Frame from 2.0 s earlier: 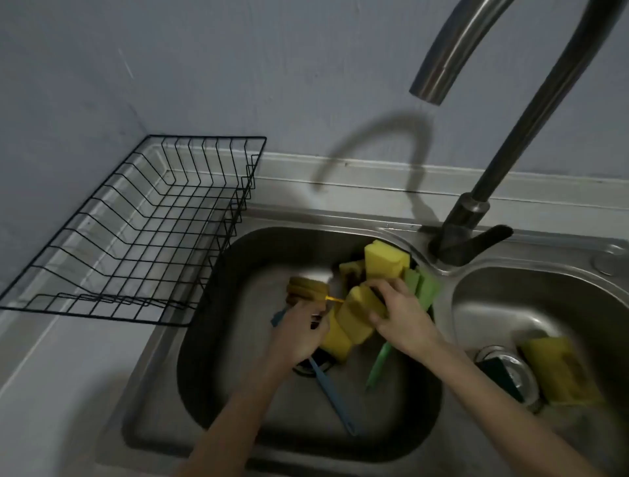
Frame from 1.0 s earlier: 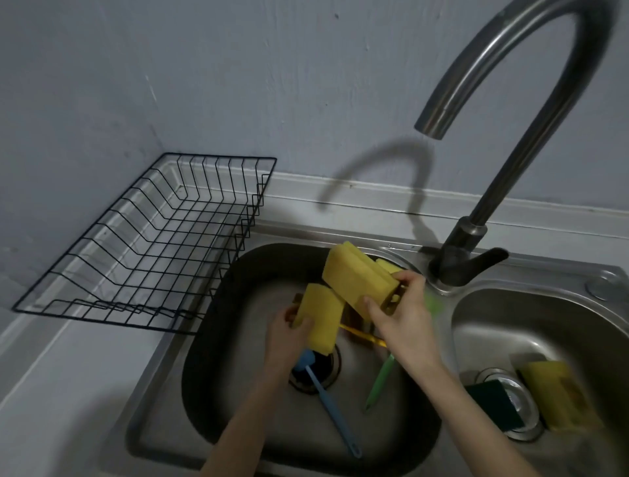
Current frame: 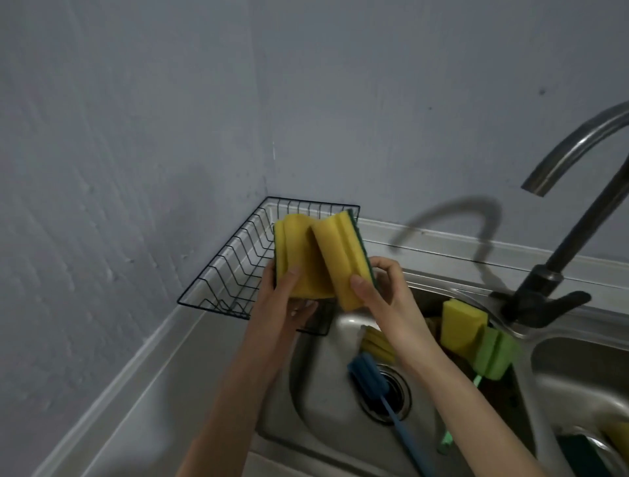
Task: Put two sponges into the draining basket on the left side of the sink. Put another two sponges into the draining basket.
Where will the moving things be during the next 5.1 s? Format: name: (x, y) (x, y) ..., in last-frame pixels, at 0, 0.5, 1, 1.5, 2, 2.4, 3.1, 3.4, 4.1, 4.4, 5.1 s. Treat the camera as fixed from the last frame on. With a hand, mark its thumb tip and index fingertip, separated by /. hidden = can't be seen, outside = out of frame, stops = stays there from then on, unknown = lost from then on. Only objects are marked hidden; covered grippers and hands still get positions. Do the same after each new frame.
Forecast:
yellow sponge with green pad: (344, 259) (307, 237) (292, 230) (285, 230) stops
yellow sponge with green pad: (301, 257) (247, 239) (255, 237) (260, 240) (281, 240) (281, 246) stops
bright yellow sponge with dark pad: (463, 328) (463, 328) (463, 328) (463, 328) (463, 328) (463, 328) (463, 328) (463, 328) (456, 325) (454, 325) (456, 296)
worn brownish sponge with green pad: (424, 338) (424, 338) (424, 338) (424, 338) (424, 338) (424, 338) (424, 338) (424, 338) (424, 338) (423, 338) (408, 304)
left hand: (302, 270)/(295, 249) (252, 242)/(243, 226) (256, 244)/(250, 227) (262, 249)/(260, 231) (266, 250)/(279, 232) (261, 253)/(278, 239) (296, 223)/(299, 212) (360, 247)/(360, 236) (424, 330)/(409, 311) (429, 338)/(406, 310) (422, 304)/(397, 290)
right hand: (355, 281)/(355, 260) (304, 237)/(317, 227) (294, 231)/(302, 219) (288, 227)/(296, 213) (291, 236)/(294, 234) (285, 250)/(298, 248) (335, 229)/(336, 206) (397, 262)/(398, 235) (459, 322)/(460, 295) (455, 322)/(456, 294) (462, 279)/(470, 269)

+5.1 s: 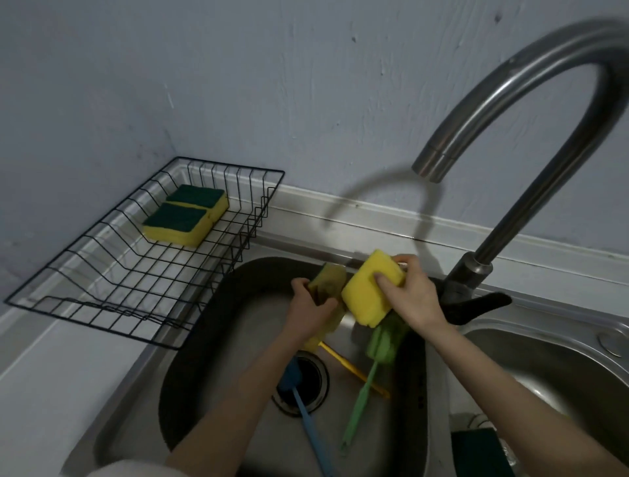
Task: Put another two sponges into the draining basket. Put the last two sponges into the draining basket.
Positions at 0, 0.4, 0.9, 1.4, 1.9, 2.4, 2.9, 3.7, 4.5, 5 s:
bright yellow sponge with dark pad: (374, 287) (362, 254) (239, 252) (163, 241) (165, 252) (173, 254) (156, 246) stops
worn brownish sponge with green pad: (326, 292) (295, 281) (144, 252) (43, 244) (72, 246) (93, 253) (129, 268) (126, 286) (121, 285) (121, 285)
left hand: (333, 297)/(311, 278) (296, 280)/(272, 255) (147, 266)/(120, 229) (30, 265)/(30, 227) (52, 264)/(59, 228) (75, 273)/(80, 235) (106, 291)/(110, 255) (115, 287)/(134, 277) (153, 312)/(170, 280) (363, 427)/(359, 378)
right hand: (378, 270)/(393, 256) (359, 266)/(392, 229) (255, 235)/(242, 228) (142, 261)/(157, 213) (146, 268)/(144, 226) (147, 269)/(152, 229) (135, 239)/(148, 250) (134, 281)/(151, 261) (227, 317)/(232, 274) (423, 408)/(417, 351)

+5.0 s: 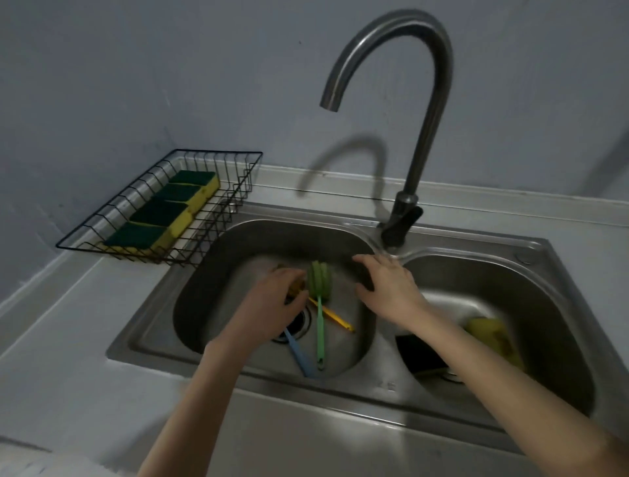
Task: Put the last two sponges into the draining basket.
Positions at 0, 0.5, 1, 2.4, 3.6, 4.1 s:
yellow sponge with dark green pad: (421, 354) (421, 354) (436, 353) (283, 254) (154, 195) (162, 183)
stained yellow sponge with green pad: (493, 339) (493, 339) (493, 333) (321, 242) (200, 158) (191, 149)
left hand: (317, 289)/(316, 266) (438, 307)/(432, 285) (447, 365)/(429, 332) (281, 266)/(253, 224) (142, 194)/(124, 169) (155, 178)/(140, 162)
right hand: (362, 283)/(359, 251) (470, 318)/(470, 292) (481, 349)/(493, 327) (298, 258)/(323, 233) (193, 152)/(216, 126) (176, 150)/(190, 109)

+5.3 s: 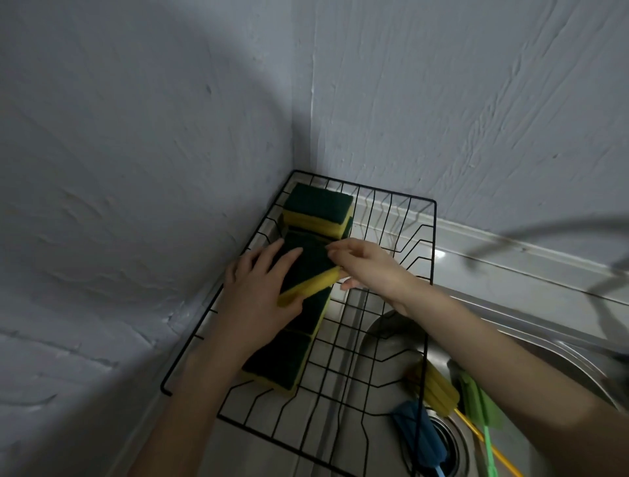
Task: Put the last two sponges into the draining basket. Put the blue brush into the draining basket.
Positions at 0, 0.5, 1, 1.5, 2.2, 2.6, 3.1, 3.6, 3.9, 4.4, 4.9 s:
yellow sponge with dark green pad: (308, 268) (309, 246) (315, 244) (305, 246) stops
blue sponge brush: (427, 447) (427, 447) (427, 447) (427, 447) (427, 447) outside (494, 446) (598, 326) (513, 234) (438, 220) (438, 240)
left hand: (303, 290)/(299, 238) (291, 258)/(318, 223) (328, 263)/(332, 226) (543, 442)/(552, 392) outside/(451, 448) outside/(444, 449) outside/(499, 434) (574, 414)/(558, 343) (462, 294)/(457, 241) (405, 248)/(400, 213) (411, 251)/(408, 217)
right hand: (327, 250)/(320, 248) (329, 249)/(336, 246) (366, 249)/(364, 234) (527, 397)/(512, 376) outside outside outside outside outside (498, 201)/(477, 205) (486, 253)/(474, 254)

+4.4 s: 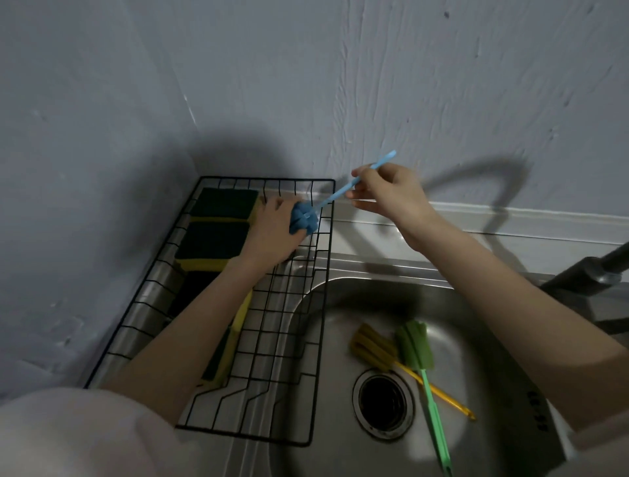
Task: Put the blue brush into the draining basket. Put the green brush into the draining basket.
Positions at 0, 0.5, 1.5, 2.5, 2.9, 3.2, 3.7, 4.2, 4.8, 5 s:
blue sponge brush: (334, 197) (339, 215) (323, 221) stops
green sponge brush: (427, 388) (427, 388) (427, 388) (426, 360) (439, 344) (425, 281) (341, 229) (330, 251) (346, 267) (346, 267)
left hand: (305, 228)/(297, 197) (307, 229)/(302, 199) (427, 412)/(421, 417) (421, 402)/(422, 406) (435, 380)/(446, 380) (374, 319)/(390, 298) (295, 275)/(283, 226) (293, 284)/(286, 245) (336, 279)/(340, 250) (404, 318)/(407, 288)
right hand: (359, 169)/(348, 176) (363, 217)/(356, 219) (435, 394)/(436, 392) (428, 369)/(426, 362) (434, 358)/(423, 325) (425, 292)/(409, 271) (343, 217)/(327, 231) (329, 242)/(322, 248) (366, 272)/(371, 254) (408, 308)/(406, 287)

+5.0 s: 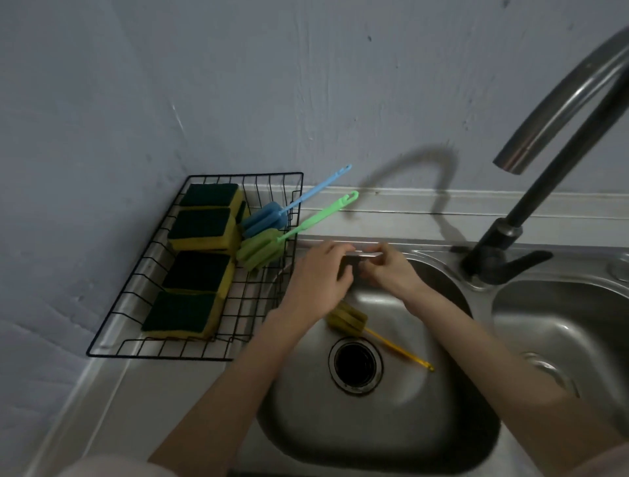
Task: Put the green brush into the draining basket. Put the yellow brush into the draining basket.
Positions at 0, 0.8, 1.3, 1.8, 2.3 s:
yellow sponge brush: (375, 335) (374, 332) (371, 323) (381, 311) (352, 246)
left hand: (351, 265)/(355, 245) (361, 338)/(360, 309) (357, 340)/(355, 305) (369, 312)/(369, 286) (327, 252)/(323, 218)
right hand: (360, 265)/(360, 251) (402, 354)/(397, 343) (398, 336)/(396, 335) (415, 313)/(410, 313) (390, 243)/(387, 238)

